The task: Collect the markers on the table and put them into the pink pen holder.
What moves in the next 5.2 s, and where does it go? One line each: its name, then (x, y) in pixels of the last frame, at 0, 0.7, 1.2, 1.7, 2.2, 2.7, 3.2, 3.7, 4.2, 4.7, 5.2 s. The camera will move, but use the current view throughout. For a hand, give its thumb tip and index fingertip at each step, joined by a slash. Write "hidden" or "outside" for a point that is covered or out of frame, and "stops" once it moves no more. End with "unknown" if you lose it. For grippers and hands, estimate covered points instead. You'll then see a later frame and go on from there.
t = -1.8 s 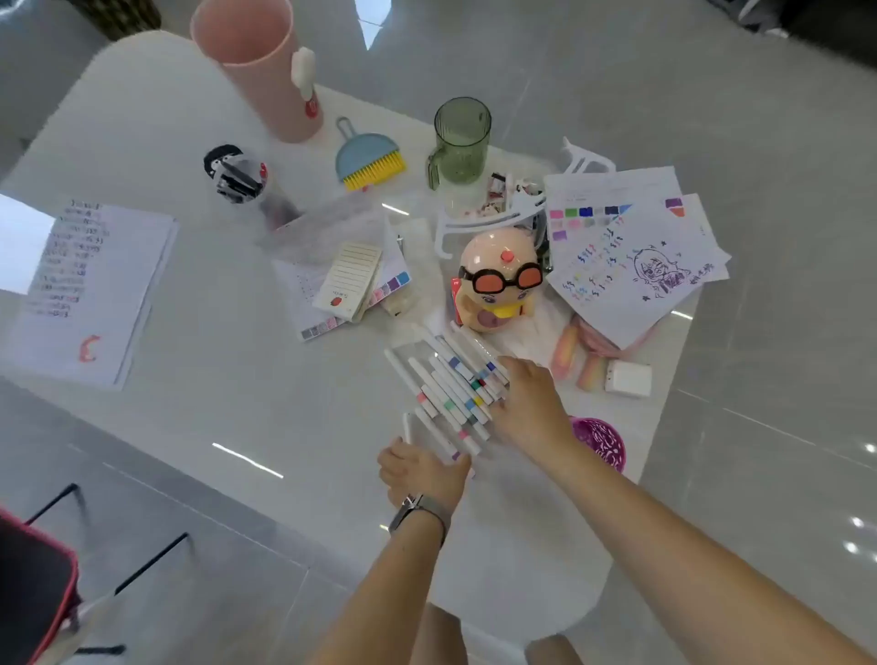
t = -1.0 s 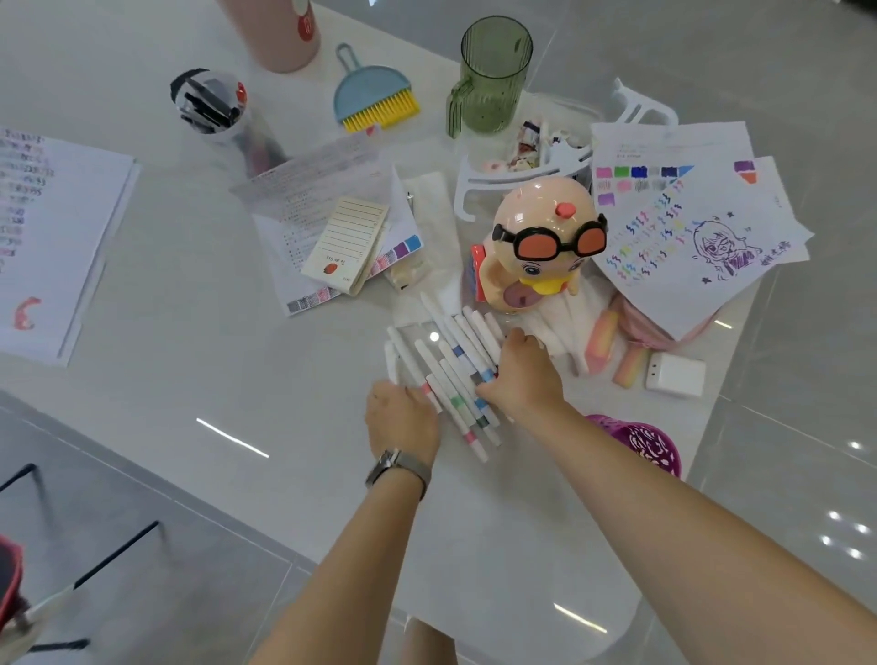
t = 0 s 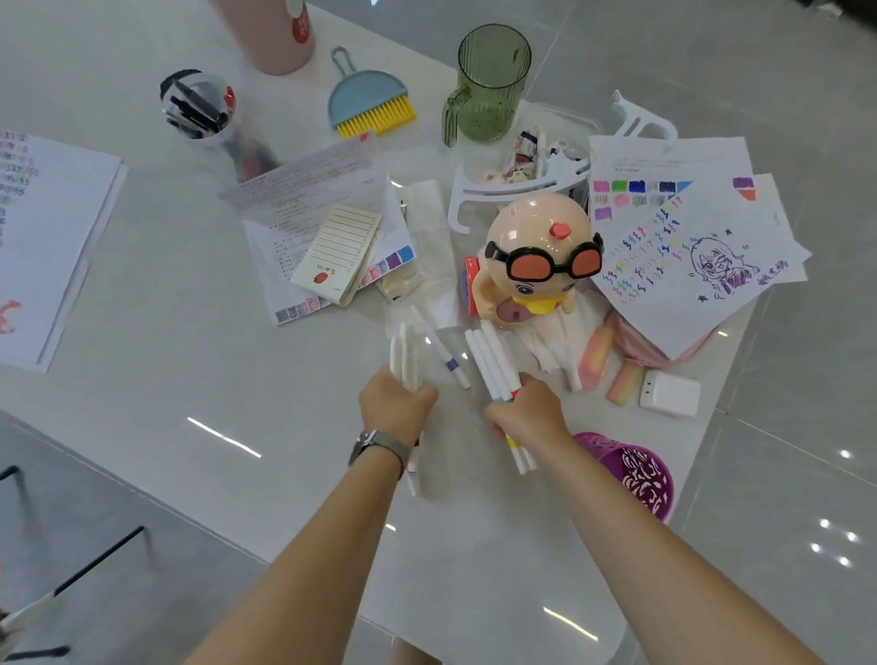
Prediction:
pink perforated pen holder: (630, 474) (630, 474) (630, 474) (630, 474) (620, 485) (613, 515) outside outside outside outside outside
bunch of white markers: (407, 377) (395, 391) (434, 328) (451, 453) (582, 469) (483, 565) hidden hidden hidden hidden hidden
bunch of white markers: (500, 384) (510, 390) (516, 356) (568, 493) (711, 485) (768, 557) hidden hidden hidden hidden hidden
white marker with blue-violet band: (440, 347) (440, 347) (455, 348) (471, 454) (481, 490) (494, 538) outside hidden hidden outside outside
left hand: (427, 388)/(412, 387) (420, 400)/(395, 380) (450, 334)/(426, 344) (497, 456)/(486, 453) (641, 499)/(605, 497) (545, 543)/(524, 534) unknown
right hand: (496, 414)/(497, 395) (489, 394)/(504, 392) (477, 378)/(489, 370) (518, 504)/(532, 512) (650, 499)/(676, 507) (693, 571)/(717, 572) outside unknown

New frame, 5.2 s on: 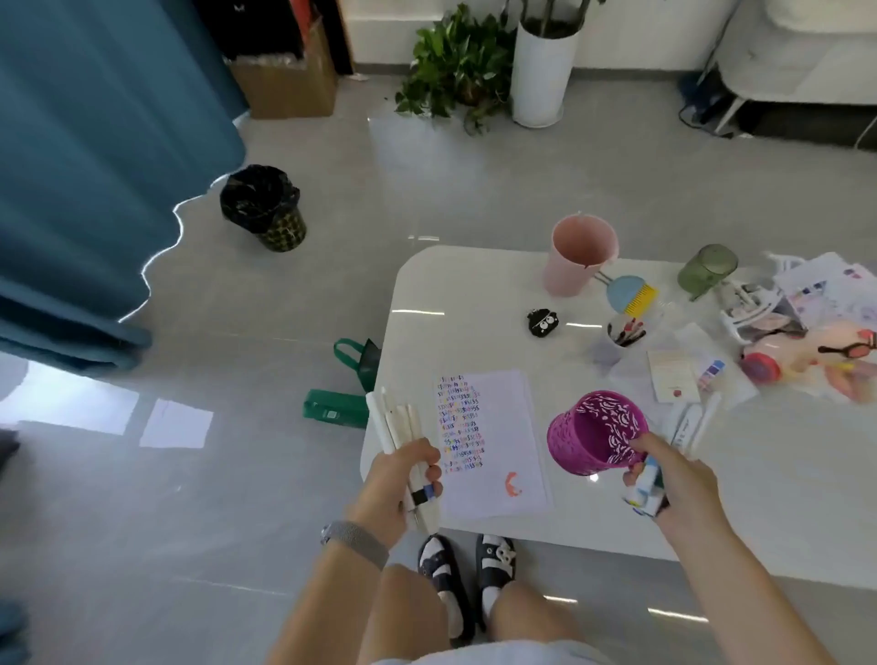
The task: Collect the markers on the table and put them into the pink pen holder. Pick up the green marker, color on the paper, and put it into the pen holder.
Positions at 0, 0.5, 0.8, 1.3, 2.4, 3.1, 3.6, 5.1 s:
pink perforated pen holder: (598, 433) (564, 418) (562, 398) (568, 394) stops
bunch of white markers: (404, 458) (425, 428) (446, 417) (448, 446) (545, 454) (549, 465) stops
bunch of white markers: (673, 450) (609, 432) (600, 409) (622, 439) (601, 438) stops
white marker with light green band: hidden hidden hidden hidden hidden (534, 452) (541, 462) (489, 502)
white marker with blue-violet band: (422, 466) (445, 433) (452, 422) (456, 451) hidden hidden hidden hidden
left hand: (440, 455)/(430, 449) (448, 430)/(443, 427) (466, 413)/(461, 413) (462, 439)/(457, 443) (553, 463)/(556, 459) (477, 475)/(491, 460) (457, 491)/(458, 479) (481, 516)/(464, 536)
right hand: (627, 442)/(647, 446) (576, 424)/(587, 430) (571, 403)/(580, 410) (594, 432)/(606, 438) (596, 449)/(606, 433) (535, 460)/(539, 456) (538, 462)/(541, 465) (489, 466)/(497, 495)

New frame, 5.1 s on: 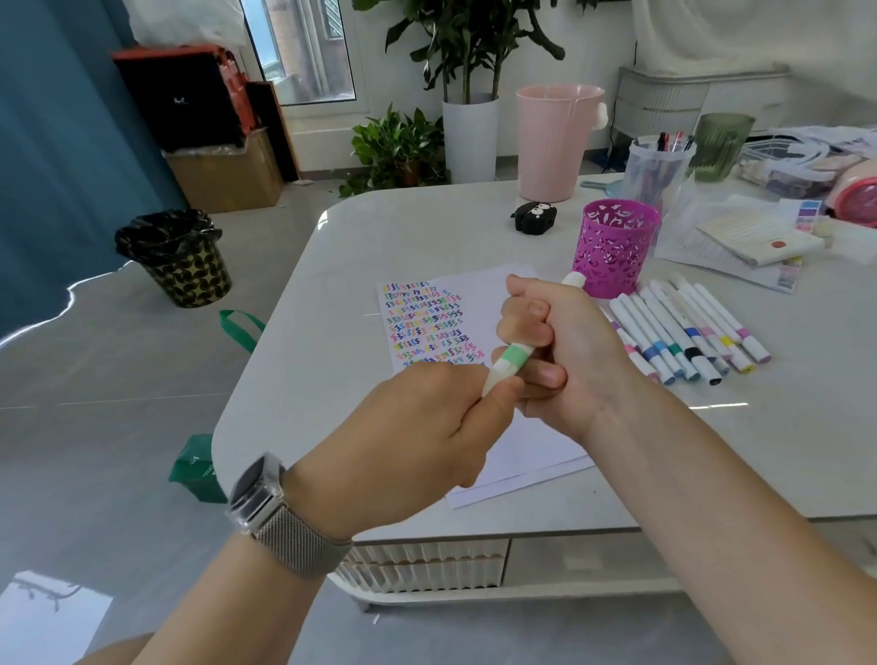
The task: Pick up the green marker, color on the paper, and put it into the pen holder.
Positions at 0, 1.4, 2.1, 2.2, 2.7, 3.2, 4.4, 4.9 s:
white marker with light green band: (529, 337) (505, 351) (479, 369) (478, 368) (473, 370) (504, 346) (496, 328) (500, 380)
small white marker cap: (493, 381) (392, 383) (401, 378) (402, 378) (400, 381) (396, 373) (422, 358) (449, 380)
left hand: (516, 375)/(477, 449) (434, 453)/(401, 378) (442, 460)/(402, 385) (441, 459)/(403, 385) (441, 461)/(401, 394) (430, 425)/(397, 390) (432, 351)/(440, 374) (442, 377)/(440, 387)
right hand: (506, 287)/(546, 316) (449, 343)/(466, 375) (422, 387)/(463, 401) (422, 387)/(464, 398) (423, 395)/(461, 402) (442, 346)/(463, 365) (456, 316)/(462, 349) (449, 361)/(465, 375)

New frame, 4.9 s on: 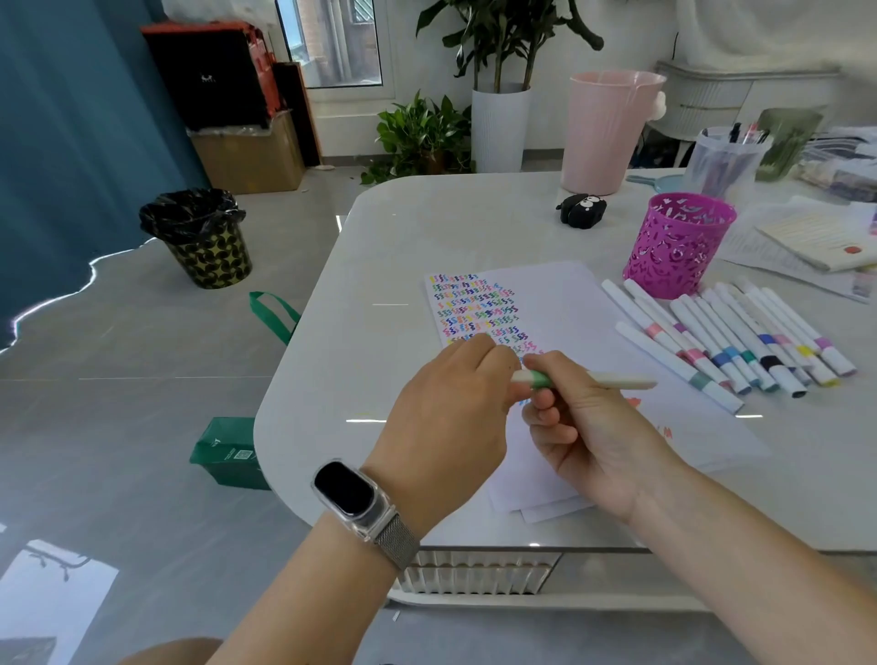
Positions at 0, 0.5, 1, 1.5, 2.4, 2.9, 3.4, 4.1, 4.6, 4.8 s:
pink perforated pen holder: (677, 245) (677, 245) (677, 245) (663, 239) (557, 254) stops
white marker with light green band: (578, 380) (580, 390) (501, 312) (476, 280) (482, 305) (485, 303) (495, 333) (639, 158) (563, 226) (563, 226)
small white marker cap: (519, 377) hidden hidden hidden (436, 335) (438, 299) (444, 325) (669, 88) (565, 228) (565, 228)
left hand: (517, 374)/(506, 384) (495, 389)/(496, 404) (449, 332)/(479, 355) (436, 321)/(472, 327) (447, 318)/(470, 343) (455, 286)/(465, 294) (448, 315)/(468, 322) (500, 384)/(450, 315) (419, 397)/(457, 347) (423, 399)/(460, 357)
right hand: (517, 357)/(538, 373) (505, 369)/(526, 385) (602, 313)/(628, 273) (667, 223)/(683, 217) (519, 305)/(493, 264) (472, 314)/(463, 297) (472, 332)/(508, 349) (633, 138)/(618, 139) (597, 217)/(578, 210) (646, 279)/(626, 270)

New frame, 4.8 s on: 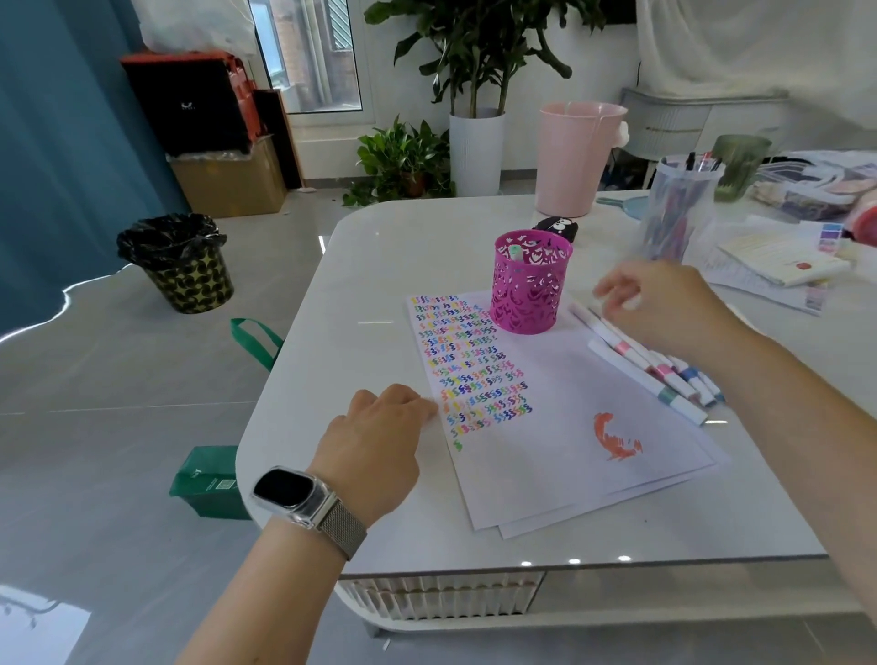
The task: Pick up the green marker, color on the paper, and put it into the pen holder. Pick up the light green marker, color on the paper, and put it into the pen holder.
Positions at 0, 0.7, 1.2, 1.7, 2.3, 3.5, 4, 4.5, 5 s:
white marker with dark green band: (648, 383) (529, 364) (595, 397) (601, 414) (607, 413) (540, 391) (520, 404) (517, 405) (539, 388)
small white marker cap: (689, 410) (475, 410) (529, 429) (552, 431) (565, 425) (408, 418) (396, 439) (398, 430) (400, 427)
left hand: (404, 424)/(439, 381) (514, 410)/(500, 381) (550, 435)/(508, 442) (578, 442)/(545, 470) (576, 411)/(550, 483) (410, 413)/(378, 433) (407, 440)/(374, 456) (409, 428)/(374, 446) (413, 424)/(372, 448)
right hand: (613, 301)/(594, 292) (510, 345)/(518, 347) (615, 290)/(618, 365) (629, 297)/(676, 372) (622, 291)/(682, 360) (477, 382)/(520, 414) (474, 401)/(512, 421) (474, 406)/(510, 426) (485, 378)/(516, 408)

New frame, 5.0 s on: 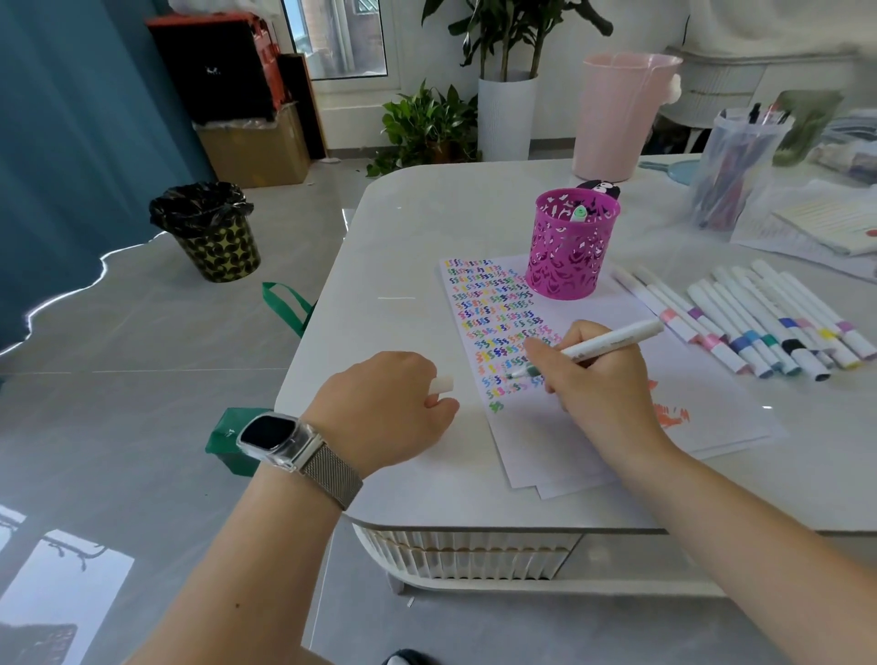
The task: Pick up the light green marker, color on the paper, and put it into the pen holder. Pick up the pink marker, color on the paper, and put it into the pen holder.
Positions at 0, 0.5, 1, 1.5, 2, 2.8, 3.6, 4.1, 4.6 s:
white marker with dark green band: (589, 348) (669, 303) (634, 325) (643, 370) (627, 316) (618, 280) (597, 208) stops
white marker with pink band: (656, 306) (656, 306) (656, 306) (656, 306) (656, 306) hidden hidden (651, 298) (667, 284)
small white marker cap: (441, 385) (511, 333) (542, 343) (593, 377) (570, 330) (639, 213) (603, 202) stops
left hand: (452, 384)/(412, 406) (508, 339)/(501, 349) (538, 358)/(529, 353) (577, 387)/(555, 394) (555, 322)/(532, 372) (486, 328)/(465, 350) (487, 367)/(476, 377) (487, 382)/(474, 374) (490, 384)/(480, 367)
right hand: (527, 340)/(561, 371) (618, 282)/(589, 300) (594, 312)/(579, 321) (597, 376)/(610, 373) (592, 291)/(598, 310) (592, 265)/(646, 199) (642, 194)/(619, 171) (653, 321)/(664, 312) (657, 307)/(691, 329)

